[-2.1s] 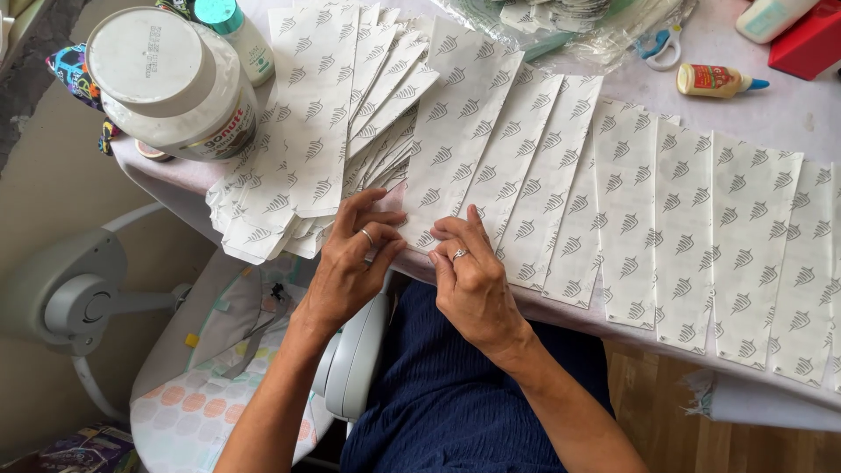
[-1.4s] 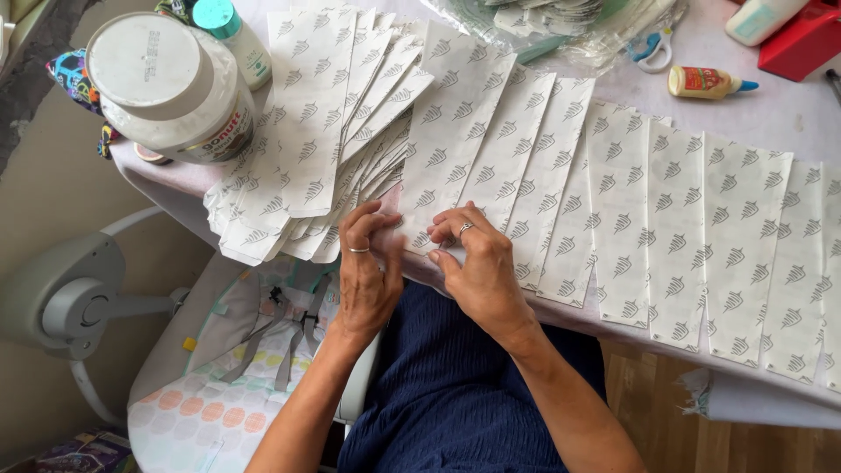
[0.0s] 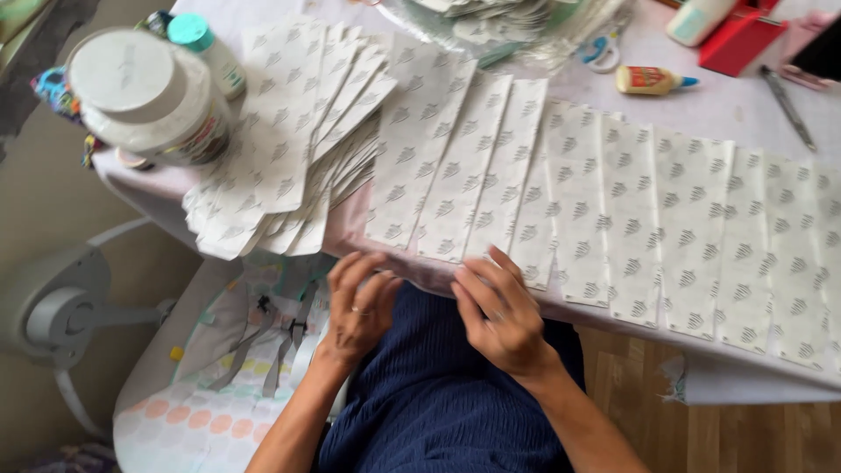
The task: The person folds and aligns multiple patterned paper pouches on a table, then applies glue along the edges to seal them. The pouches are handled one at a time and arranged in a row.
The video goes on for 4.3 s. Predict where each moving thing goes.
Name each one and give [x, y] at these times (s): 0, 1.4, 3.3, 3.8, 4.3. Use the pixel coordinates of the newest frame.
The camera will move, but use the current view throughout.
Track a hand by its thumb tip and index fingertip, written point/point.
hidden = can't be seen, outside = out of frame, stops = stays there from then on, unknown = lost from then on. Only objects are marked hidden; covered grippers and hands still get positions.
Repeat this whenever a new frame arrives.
stack of folded patterned paper pouches: [605, 210] [605, 210] [605, 210] [574, 235] [573, 226]
left hand: [401, 280]/[389, 274] [387, 243]/[385, 244] unknown
right hand: [453, 280]/[454, 270] [515, 278]/[520, 282] [760, 462]/[736, 457] outside [668, 204]/[729, 180]

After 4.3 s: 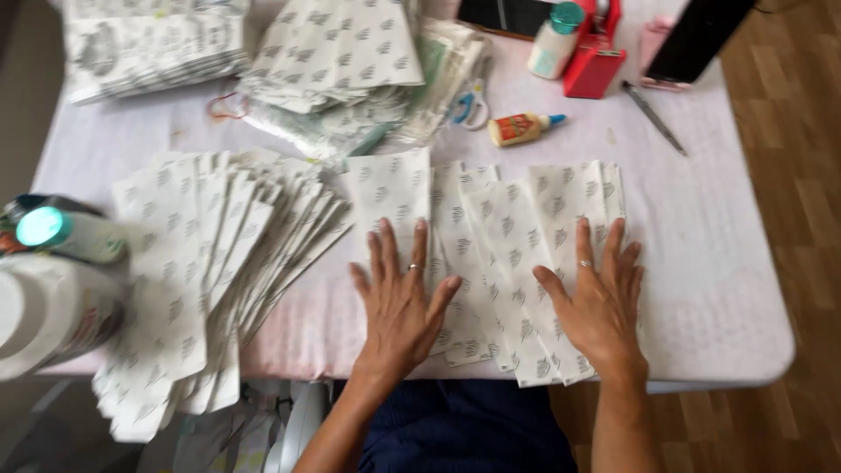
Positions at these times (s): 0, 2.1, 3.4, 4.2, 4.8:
stack of folded patterned paper pouches: [493, 263] [421, 270] [486, 290] [465, 302] [462, 305]
left hand: [451, 277]/[415, 221] [392, 285]/[394, 252] [423, 305]/[394, 245] [427, 307]/[405, 247] [427, 306]/[406, 249]
right hand: [543, 262]/[597, 218] [531, 289]/[532, 282] [627, 329]/[639, 286] [608, 326]/[613, 323] [616, 324]/[623, 319]

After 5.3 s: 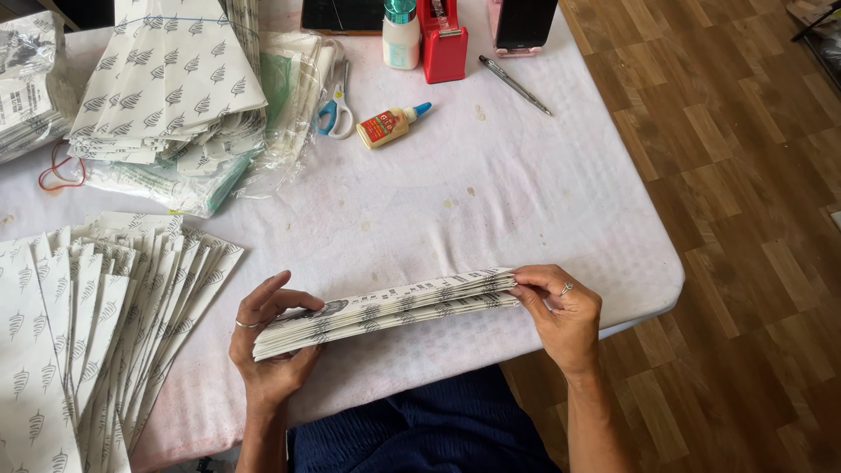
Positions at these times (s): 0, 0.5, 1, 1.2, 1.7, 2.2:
right hand: [513, 288]/[515, 280] [524, 285]/[521, 282] [507, 290]/[519, 274] [506, 296]/[517, 276] [518, 287]/[516, 272] [488, 301]/[488, 275]

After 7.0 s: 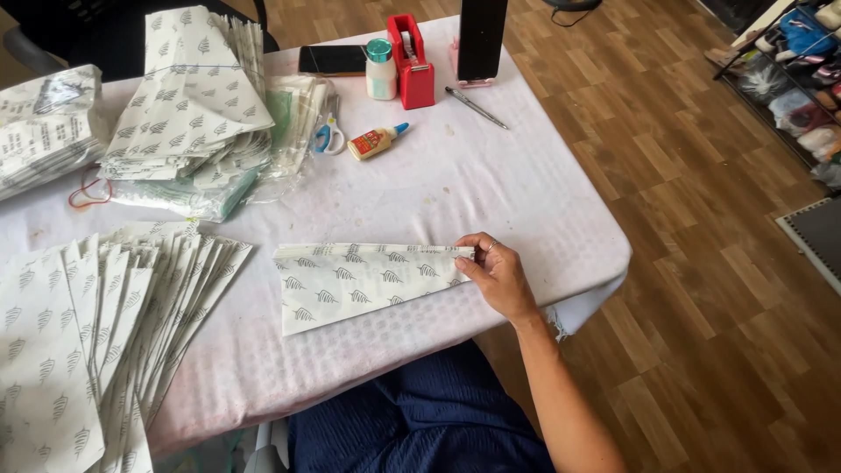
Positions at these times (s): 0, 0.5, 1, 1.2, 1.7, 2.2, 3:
stack of folded patterned paper pouches: [368, 279] [370, 282] [375, 280] [391, 324] [381, 293] [383, 308] [448, 359]
right hand: [461, 261]/[459, 247] [460, 262]/[459, 246] [461, 262]/[458, 259] [477, 262]/[474, 261] [458, 288]/[453, 235] [447, 282]/[454, 232] [475, 331]/[470, 310]

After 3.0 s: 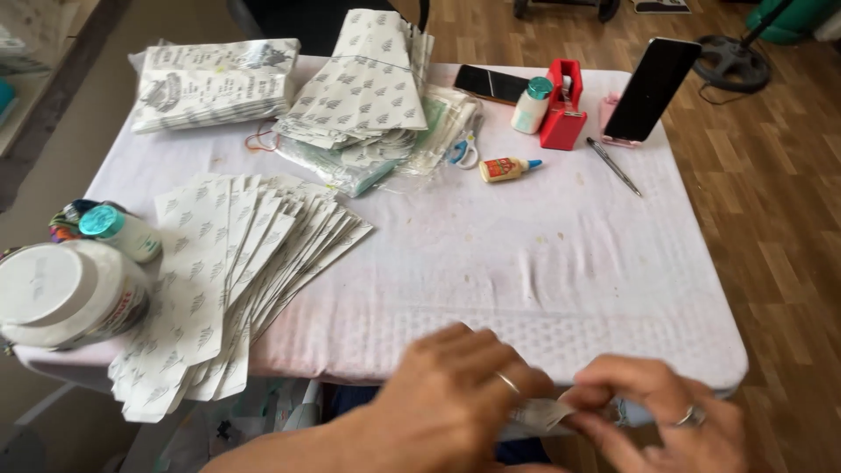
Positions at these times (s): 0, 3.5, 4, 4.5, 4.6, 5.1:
stack of folded patterned paper pouches: [541, 415] [450, 102] stops
black smartphone in orange case: [491, 84] hidden [691, 146] [659, 153] stops

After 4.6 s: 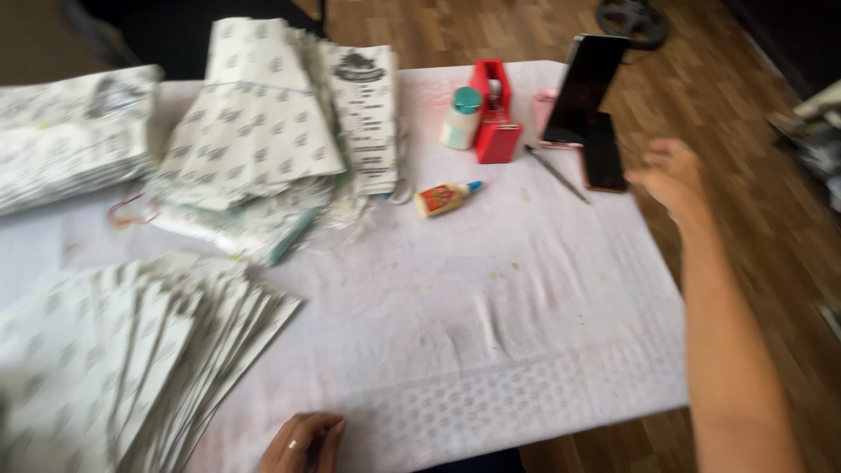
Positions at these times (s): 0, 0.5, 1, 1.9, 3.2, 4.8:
single patterned paper pouch: [59, 361] [59, 361] [184, 308] [446, 325] [459, 314] [462, 319]
bunch of unfolded patterned paper pouches: [138, 361] [138, 361] [148, 357] [271, 365] [300, 400] [300, 400]
left hand: [341, 415]/[340, 423] [235, 450]/outside [187, 412]/[145, 380] [394, 387]/[333, 361] [504, 441]/[492, 440] [497, 441]/[517, 429]
right hand: [628, 177]/[648, 148] [545, 316]/[536, 290] [465, 357]/[452, 335] [486, 443]/[464, 417] [509, 439]/[520, 441] unknown

